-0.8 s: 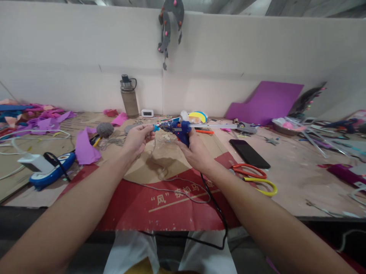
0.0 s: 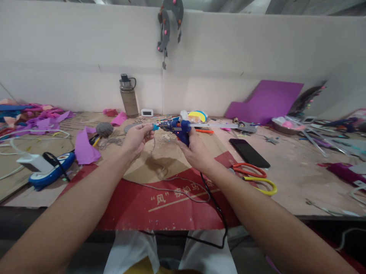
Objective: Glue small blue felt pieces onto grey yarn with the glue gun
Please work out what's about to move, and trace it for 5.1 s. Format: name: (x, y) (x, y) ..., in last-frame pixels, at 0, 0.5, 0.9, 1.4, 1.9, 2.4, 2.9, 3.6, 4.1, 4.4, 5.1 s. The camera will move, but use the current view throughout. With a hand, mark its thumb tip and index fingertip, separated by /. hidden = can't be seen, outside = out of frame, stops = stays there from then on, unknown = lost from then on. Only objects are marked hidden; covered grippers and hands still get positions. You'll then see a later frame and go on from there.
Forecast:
blue hot glue gun: (181, 129) (181, 128) (183, 128) (191, 138) (204, 137) stops
small blue felt piece: (156, 127) (154, 126) (153, 126) (163, 131) (167, 133) (166, 131) (167, 132) (168, 132) (168, 133) stops
left hand: (154, 125)/(152, 127) (152, 125)/(150, 126) (151, 124)/(149, 126) (162, 129)/(161, 130) (164, 132)/(166, 132) (166, 129)/(164, 129) (166, 130)/(163, 131) (167, 131)/(165, 132) stops
right hand: (178, 140)/(178, 126) (179, 140)/(178, 126) (180, 139)/(181, 127) (193, 137)/(197, 137) (166, 136)/(173, 133) (172, 133)/(173, 136) (172, 134)/(174, 138) (173, 133)/(174, 136) (173, 133)/(175, 137) (173, 133)/(172, 135) (175, 133)/(175, 137)

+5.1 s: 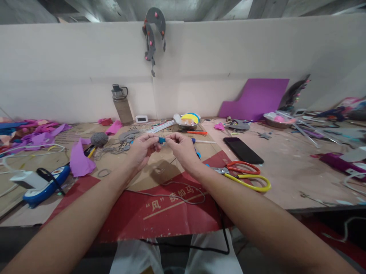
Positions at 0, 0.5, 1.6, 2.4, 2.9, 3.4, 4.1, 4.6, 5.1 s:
small blue felt piece: (162, 140) (162, 141) (162, 142) (164, 142) (164, 144) (163, 146) (160, 146) (153, 140) hidden
left hand: (160, 138)/(158, 140) (162, 139)/(159, 141) (161, 139)/(158, 141) (162, 139)/(160, 143) (164, 141)/(162, 145) (164, 144)/(164, 143) (161, 143)/(161, 145) (151, 139)/(153, 141) unknown
right hand: (166, 138)/(167, 143) (166, 139)/(168, 143) (167, 140)/(168, 144) (169, 139)/(170, 143) (168, 141)/(169, 146) (167, 142)/(169, 147) (164, 143)/(165, 148) (163, 146)/(162, 146) (157, 156)/(157, 162)

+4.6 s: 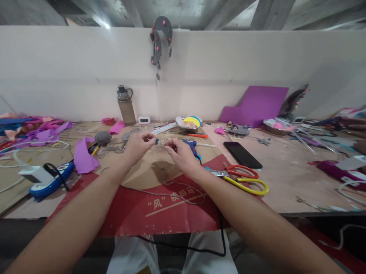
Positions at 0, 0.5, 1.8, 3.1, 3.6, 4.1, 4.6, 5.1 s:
blue hot glue gun: (190, 145) (190, 145) (174, 134) (171, 137) stops
small blue felt piece: (157, 141) hidden (149, 135) stops
grey yarn strand: (167, 194) hidden (156, 188) stops
right hand: (166, 147)/(165, 147) (161, 156)/(160, 163) (174, 145)/(171, 138) (172, 146)/(170, 137) (173, 146)/(170, 140) (172, 146)/(169, 134) stops

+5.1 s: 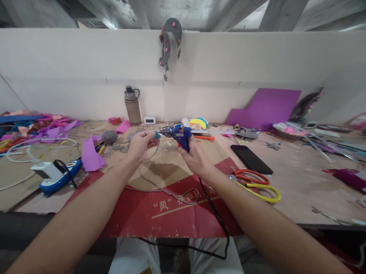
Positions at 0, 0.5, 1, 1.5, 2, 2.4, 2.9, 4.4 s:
blue hot glue gun: (181, 135) (181, 136) (181, 136) (181, 136) (183, 136) (184, 135) (191, 145) (197, 147)
small blue felt piece: (157, 135) (157, 136) (157, 135) (156, 135) (158, 136) (156, 134) (162, 139) (155, 143)
grey yarn strand: (161, 189) (161, 190) (161, 190) (161, 190) (161, 189) (161, 189) (159, 188) (156, 154)
left hand: (157, 132)/(155, 135) (157, 133)/(154, 135) (156, 132)/(154, 135) (156, 132)/(153, 135) (158, 133)/(156, 136) (155, 132)/(154, 135) (160, 139)/(160, 140) (151, 141)/(151, 144)
right hand: (179, 146)/(177, 135) (179, 146)/(177, 135) (179, 146)/(177, 132) (178, 146)/(176, 131) (179, 146)/(177, 130) (181, 146)/(179, 135) (195, 146)/(197, 146) unknown

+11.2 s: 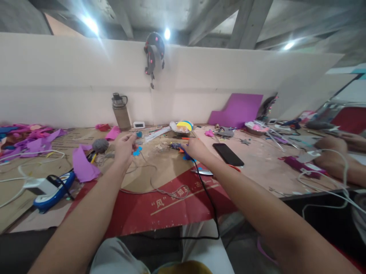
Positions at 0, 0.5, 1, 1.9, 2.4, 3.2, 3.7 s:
blue hot glue gun: (181, 147) (180, 136) (176, 138) (167, 142) (167, 142) (175, 146) (179, 147)
small blue felt piece: (139, 135) (143, 137) (148, 140) (149, 141) (149, 141) (146, 139) (150, 140)
left hand: (137, 134)/(137, 136) (141, 135)/(141, 140) (146, 138)/(145, 142) (148, 139)/(147, 142) (148, 139)/(147, 143) (145, 137)/(144, 142) (148, 141)/(147, 141)

